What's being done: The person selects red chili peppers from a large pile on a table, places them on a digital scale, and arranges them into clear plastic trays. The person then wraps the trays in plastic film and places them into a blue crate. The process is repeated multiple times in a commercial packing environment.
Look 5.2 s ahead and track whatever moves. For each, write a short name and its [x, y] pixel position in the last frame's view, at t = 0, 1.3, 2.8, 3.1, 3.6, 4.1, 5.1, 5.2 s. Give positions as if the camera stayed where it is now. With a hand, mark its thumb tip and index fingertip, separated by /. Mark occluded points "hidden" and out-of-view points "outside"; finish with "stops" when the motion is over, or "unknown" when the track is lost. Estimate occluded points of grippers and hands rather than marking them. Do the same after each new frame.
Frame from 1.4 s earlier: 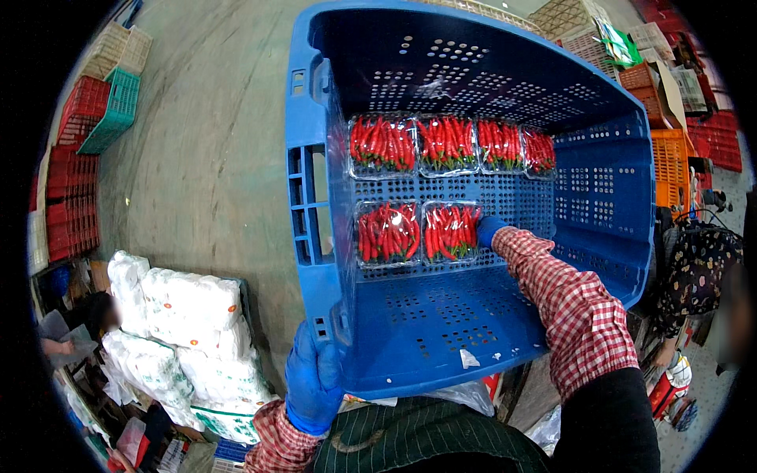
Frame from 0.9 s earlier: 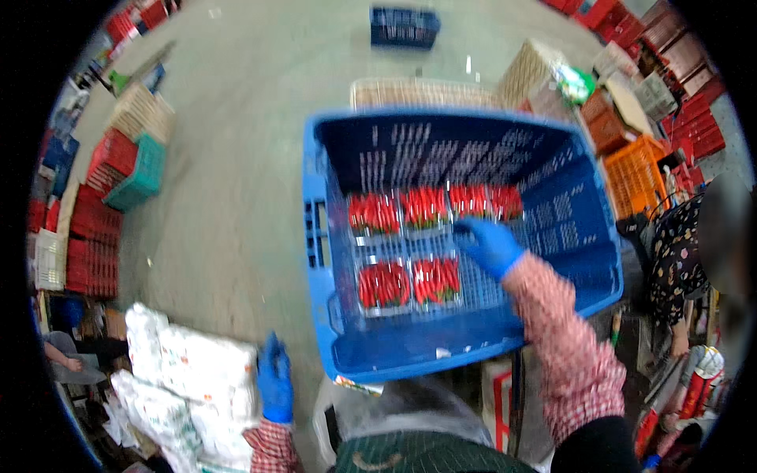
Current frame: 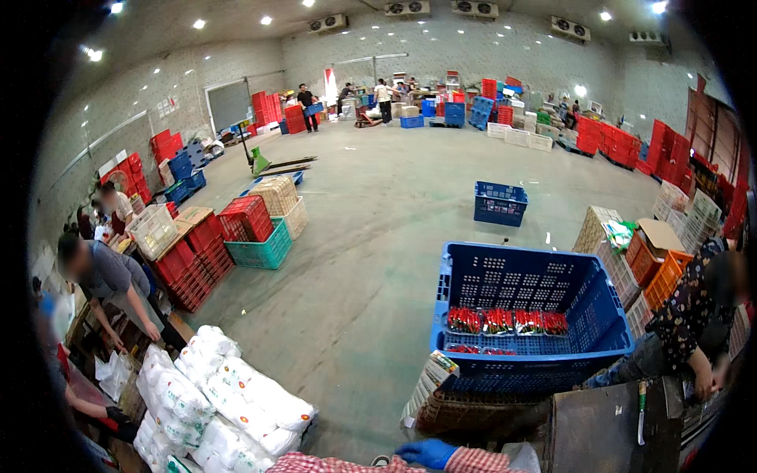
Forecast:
black smartphone: hidden hidden [392, 439] [394, 440] [397, 443] [389, 457] hidden hidden
left hand: outside [384, 440]/[384, 439] [378, 459]/[386, 449] [377, 460]/[387, 449] [376, 462]/[388, 451] [388, 452]/[398, 453] outside outside
right hand: [405, 460]/[399, 454] [374, 464]/[372, 461] [404, 442]/[395, 438] [408, 444]/[400, 440] [410, 446]/[402, 442] [402, 460]/[398, 464] outside unknown

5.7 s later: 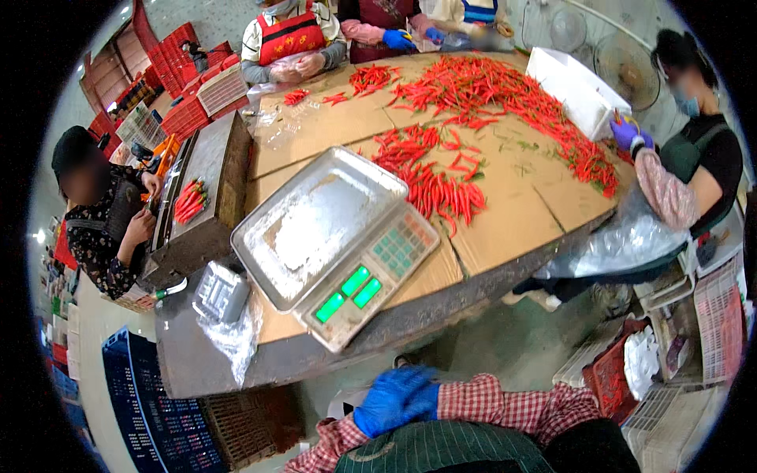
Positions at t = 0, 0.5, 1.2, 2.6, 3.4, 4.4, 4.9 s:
clear plastic tray: hidden hidden [207, 292] [207, 292] [210, 296] [316, 236] [270, 230]
nested clear plastic trays: hidden hidden [208, 293] [208, 293] [212, 297] [317, 237] [271, 231]
left hand: [430, 402]/[431, 373] [455, 347]/[447, 313] [231, 303]/[226, 299] [235, 307]/[236, 309] [229, 318]/[226, 318] [320, 307]/[278, 274] [289, 265]/[282, 226]
right hand: [390, 413]/[387, 413] [398, 382]/[389, 382] [388, 344]/[379, 345] [380, 337]/[372, 334] [386, 335]/[376, 334] [350, 236]/[340, 228] [337, 221]/[326, 218]

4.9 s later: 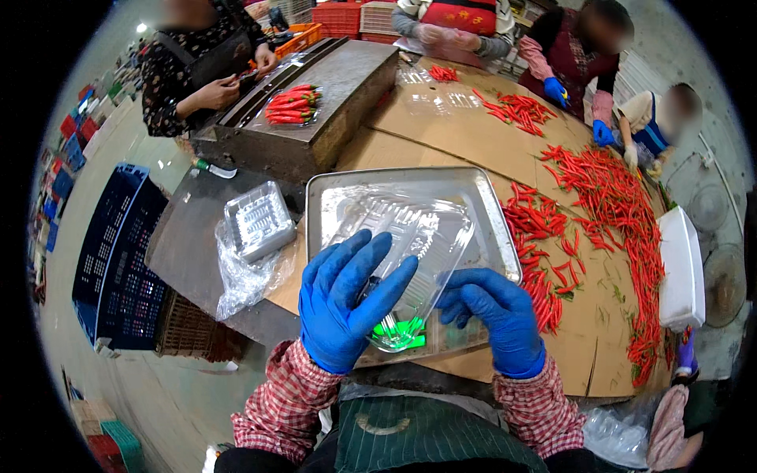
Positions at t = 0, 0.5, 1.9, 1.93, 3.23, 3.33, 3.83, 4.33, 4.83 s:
clear plastic tray: [396, 260] [405, 270] [426, 265] [430, 262] hidden hidden hidden hidden hidden
nested clear plastic trays: [396, 263] [406, 273] [425, 267] [429, 263] [252, 195] [258, 195] [260, 215] stops
left hand: [379, 297]/[410, 259] [389, 309]/[418, 281] [423, 336]/[432, 277] [434, 347]/[435, 274] [236, 215]/[219, 201] [241, 212]/[225, 201] [245, 228]/[217, 216] [251, 240]/[232, 221] [247, 252]/[235, 236]
right hand: [466, 293]/[454, 275] [449, 302]/[437, 288] [453, 290]/[449, 267] [456, 288]/[452, 268] [669, 345]/[663, 350] [664, 333]/[657, 333] [656, 304]/[649, 296] [652, 297]/[644, 285] [658, 295]/[654, 281]

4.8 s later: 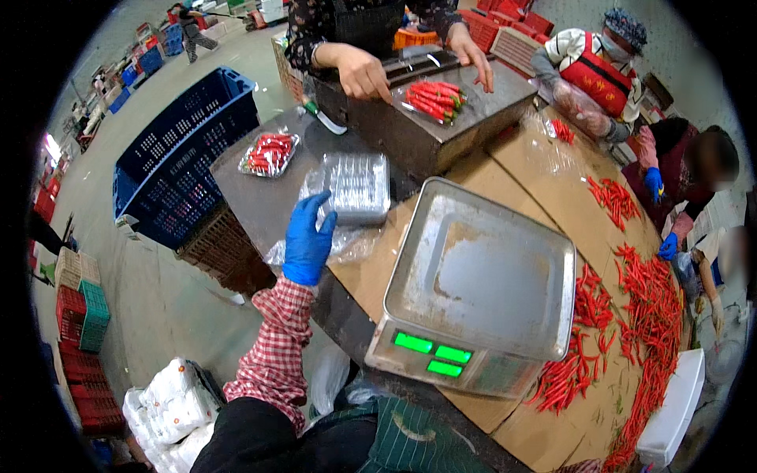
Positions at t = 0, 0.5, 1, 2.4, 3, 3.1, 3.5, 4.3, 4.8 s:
clear plastic tray: hidden [511, 294] [493, 273] stops
bunch of red chili peppers: hidden hidden hidden hidden hidden hidden [544, 414] [518, 416] [497, 417]
left hand: [333, 213]/[329, 193] [333, 230]/[333, 212] [348, 246]/[352, 224] [458, 332]/[491, 318] [480, 463]/[493, 454] [485, 458]/[499, 450] [528, 425]/[536, 402] [518, 414]/[521, 409] [506, 416]/[510, 409]
right hand: [658, 418]/[662, 405] [528, 351]/[529, 334] [523, 353]/[528, 336] [543, 406]/[545, 401] [548, 383]/[562, 378] [553, 380]/[564, 376] [550, 405]/[551, 399] [525, 421]/[526, 415] [546, 373]/[558, 377]

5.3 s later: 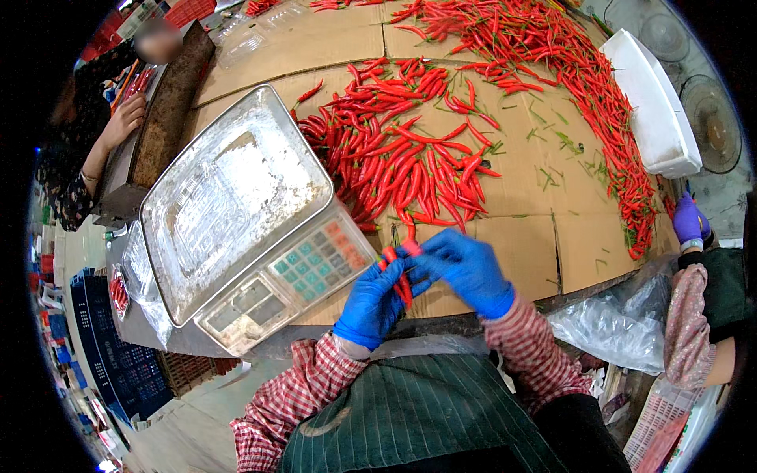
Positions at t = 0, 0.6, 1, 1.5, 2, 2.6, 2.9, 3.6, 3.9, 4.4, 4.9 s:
bunch of red chili peppers: [399, 276] [383, 286] [385, 275] [383, 290] [379, 287] [381, 276] [375, 282] [192, 216] [207, 216] [203, 221] [203, 221]
small bunch of red chili peppers: hidden hidden hidden hidden hidden hidden hidden hidden hidden [429, 202] [403, 225]
left hand: [395, 264]/[411, 250] [388, 278]/[397, 258] [384, 265]/[399, 240] [394, 285]/[397, 256] [388, 277]/[396, 249] [382, 268]/[391, 234] [382, 275]/[386, 241] [198, 223]/[191, 188] [214, 236]/[200, 192] [182, 252]/[163, 208] [309, 311]/[303, 272]
right hand: [424, 258]/[426, 252] [427, 178]/[437, 167] [427, 232]/[420, 207] [420, 203]/[429, 191] [425, 195]/[435, 187] [415, 249]/[407, 243] [390, 285]/[387, 242] [398, 293]/[384, 253] [418, 292]/[412, 262] [432, 205]/[436, 196] [401, 229]/[409, 223]

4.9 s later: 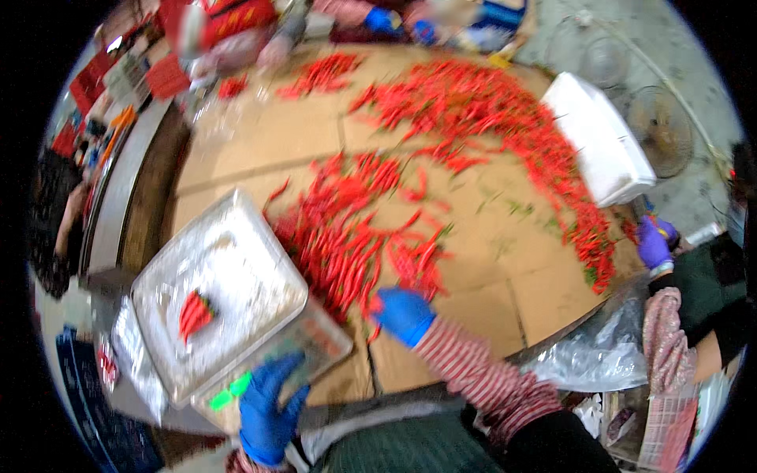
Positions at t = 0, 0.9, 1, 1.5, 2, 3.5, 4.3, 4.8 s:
small bunch of red chili peppers: [375, 307] [370, 365] [372, 364] [361, 369] [190, 288] stops
bunch of red chili peppers: hidden hidden hidden hidden hidden [356, 356] [329, 358] [363, 376]
left hand: [300, 391]/[293, 360] [379, 378]/[384, 359] [377, 382]/[387, 366] [358, 385]/[370, 363] [183, 295]/[185, 267] [373, 352]/[377, 329] [342, 353]/[345, 337] [378, 378]/[383, 366]
right hand: [373, 312]/[380, 306] [368, 369]/[358, 345] [369, 373]/[356, 348] [366, 359]/[349, 340] [391, 334]/[382, 322] [396, 337]/[390, 328] [397, 313]/[390, 304] [385, 367]/[374, 348]

